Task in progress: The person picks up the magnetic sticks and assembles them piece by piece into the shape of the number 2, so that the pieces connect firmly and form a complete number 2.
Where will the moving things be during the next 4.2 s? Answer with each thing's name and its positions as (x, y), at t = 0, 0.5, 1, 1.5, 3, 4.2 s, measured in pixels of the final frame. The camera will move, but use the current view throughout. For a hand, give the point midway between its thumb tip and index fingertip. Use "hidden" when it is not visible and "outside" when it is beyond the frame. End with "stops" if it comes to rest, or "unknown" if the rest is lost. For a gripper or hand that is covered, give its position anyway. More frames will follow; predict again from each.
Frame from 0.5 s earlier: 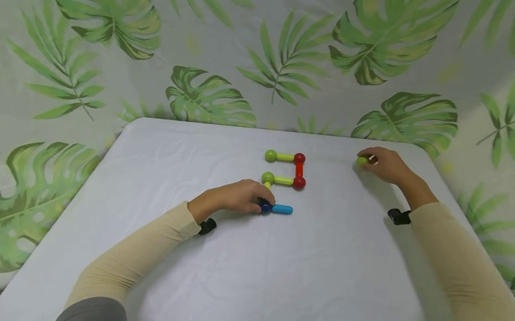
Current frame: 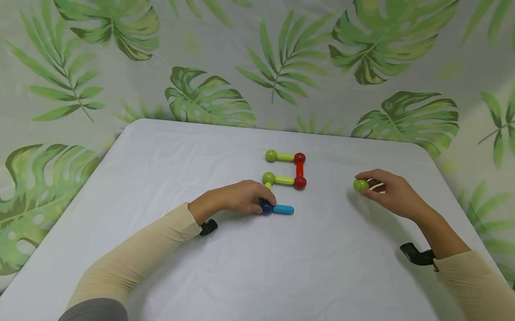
light green magnetic ball: (360, 185) (355, 203) (343, 207) (328, 209) (301, 211) (300, 213)
right hand: (359, 186) (354, 203) (343, 208) (330, 209) (304, 211) (306, 196)

